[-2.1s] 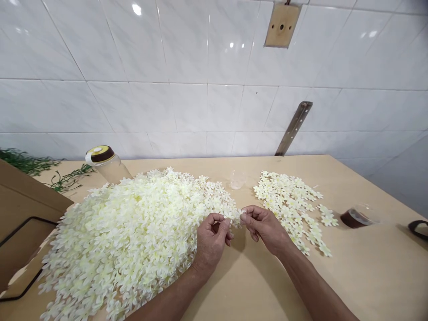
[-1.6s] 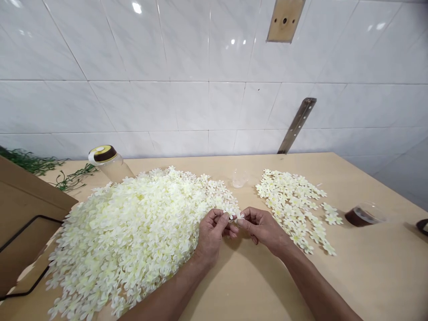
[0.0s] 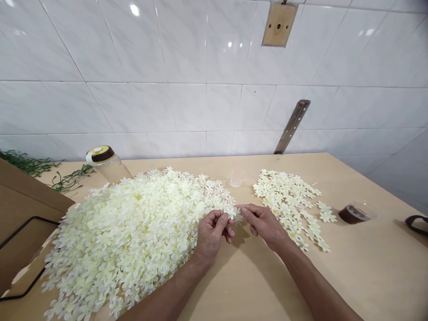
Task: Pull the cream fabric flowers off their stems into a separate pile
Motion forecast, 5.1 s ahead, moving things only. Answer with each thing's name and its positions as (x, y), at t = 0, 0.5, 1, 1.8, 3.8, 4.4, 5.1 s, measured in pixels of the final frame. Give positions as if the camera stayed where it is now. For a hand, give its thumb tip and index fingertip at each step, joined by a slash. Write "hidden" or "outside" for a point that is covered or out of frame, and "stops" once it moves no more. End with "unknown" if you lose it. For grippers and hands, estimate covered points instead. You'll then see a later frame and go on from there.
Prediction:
small cream fabric flower: (233, 213) (235, 218) (237, 217) (239, 224) (239, 214) (265, 219) (265, 219)
left hand: (230, 215)/(229, 221) (233, 219)/(233, 226) (230, 216)/(229, 224) (234, 220)/(234, 228) (232, 219)/(232, 226) (244, 233)/(242, 238) (264, 245)/(269, 246)
right hand: (242, 209)/(238, 215) (237, 215)/(241, 227) (243, 210)/(251, 224) (237, 214)/(249, 230) unknown

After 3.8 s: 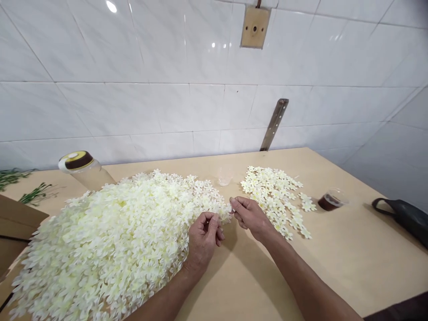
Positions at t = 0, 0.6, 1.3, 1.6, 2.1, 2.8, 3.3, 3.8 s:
small cream fabric flower: (227, 212) (252, 215) (252, 215) (252, 215) (253, 216) (258, 227) (228, 226) (234, 228)
left hand: (219, 217)/(220, 225) (231, 230)/(231, 235) (251, 240)/(256, 240) (254, 219)/(255, 218) (259, 218)/(254, 216) (259, 221)/(254, 226) (229, 218)/(227, 224) (231, 224)/(230, 239)

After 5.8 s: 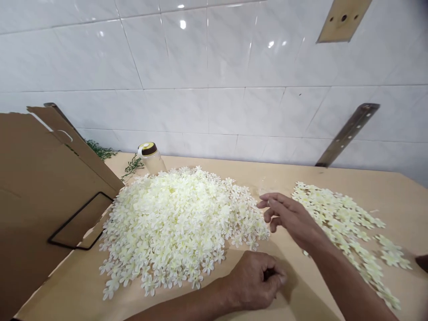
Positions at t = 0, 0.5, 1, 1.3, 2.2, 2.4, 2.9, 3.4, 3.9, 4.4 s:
small cream fabric flower: hidden hidden hidden hidden (272, 209) (270, 209) (271, 212) (260, 229) (260, 231) (254, 225)
left hand: (282, 283)/(290, 290) (281, 282)/(291, 290) (282, 281)/(287, 291) (282, 280)/(286, 291) (290, 277)/(282, 283) unknown
right hand: (270, 200)/(264, 202) (275, 203)/(274, 217) (266, 212)/(266, 214) (271, 208)/(267, 220) (272, 209)/(269, 210) (271, 211)/(267, 212) (271, 214)/(273, 217) (257, 234)/(262, 238) (260, 221)/(264, 235) (256, 229)/(254, 222)

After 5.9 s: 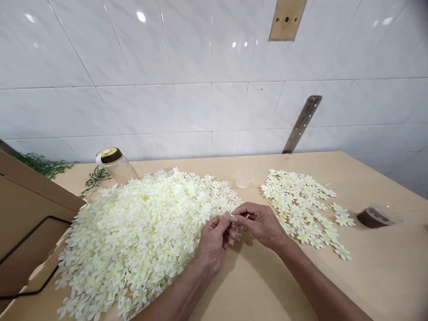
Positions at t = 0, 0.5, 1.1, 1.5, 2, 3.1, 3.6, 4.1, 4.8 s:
small cream fabric flower: (233, 218) (234, 217) (230, 219) (232, 219) (233, 216) (238, 219) (240, 221) (243, 223) (234, 219)
left hand: (231, 214)/(232, 226) (232, 215)/(232, 226) (232, 216)/(233, 226) (232, 215)/(232, 227) (232, 217)/(235, 225) (237, 220)/(238, 228) (240, 223)/(241, 231) (241, 224)/(241, 233) (235, 220)/(237, 226)
right hand: (234, 218)/(233, 219) (234, 210)/(236, 220) (234, 219)/(232, 221) (234, 213)/(235, 223) (234, 211)/(235, 223) (237, 207)/(243, 221) (247, 198)/(253, 212) (246, 203)/(240, 199) (237, 216)/(237, 221)

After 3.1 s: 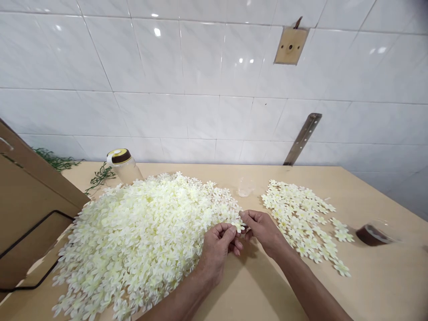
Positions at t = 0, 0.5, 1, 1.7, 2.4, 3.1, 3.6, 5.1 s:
small cream fabric flower: (239, 226) (241, 228) (244, 231) (235, 225) (234, 227) (235, 228) (235, 226) (265, 229)
left hand: (238, 227)/(239, 235) (241, 230)/(241, 238) (242, 231)/(242, 240) (237, 226)/(238, 233) (234, 224)/(236, 232) (235, 227)/(237, 233) (234, 226)/(235, 231) (266, 228)/(263, 234)
right hand: (239, 214)/(244, 229) (249, 206)/(253, 220) (248, 210)/(241, 206) (238, 223)/(237, 228) (237, 221)/(237, 230) (239, 223)/(239, 230) (238, 220)/(239, 228) (266, 202)/(268, 210)

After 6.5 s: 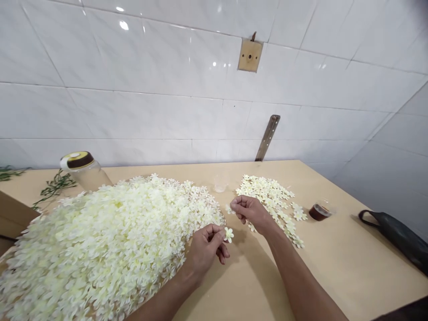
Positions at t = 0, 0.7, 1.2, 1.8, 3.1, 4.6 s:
small cream fabric flower: (229, 235) (216, 225) (216, 226) (224, 234) (216, 227) (220, 226)
left hand: (228, 230)/(227, 240) (214, 223)/(216, 232) (215, 223)/(216, 231) (222, 230)/(222, 237) (216, 223)/(218, 231) (217, 226)/(217, 232)
right hand: (232, 206)/(234, 208) (226, 207)/(226, 212) (217, 225)/(220, 230) (223, 230)/(228, 237) (221, 224)/(219, 228) (226, 218)/(228, 230)

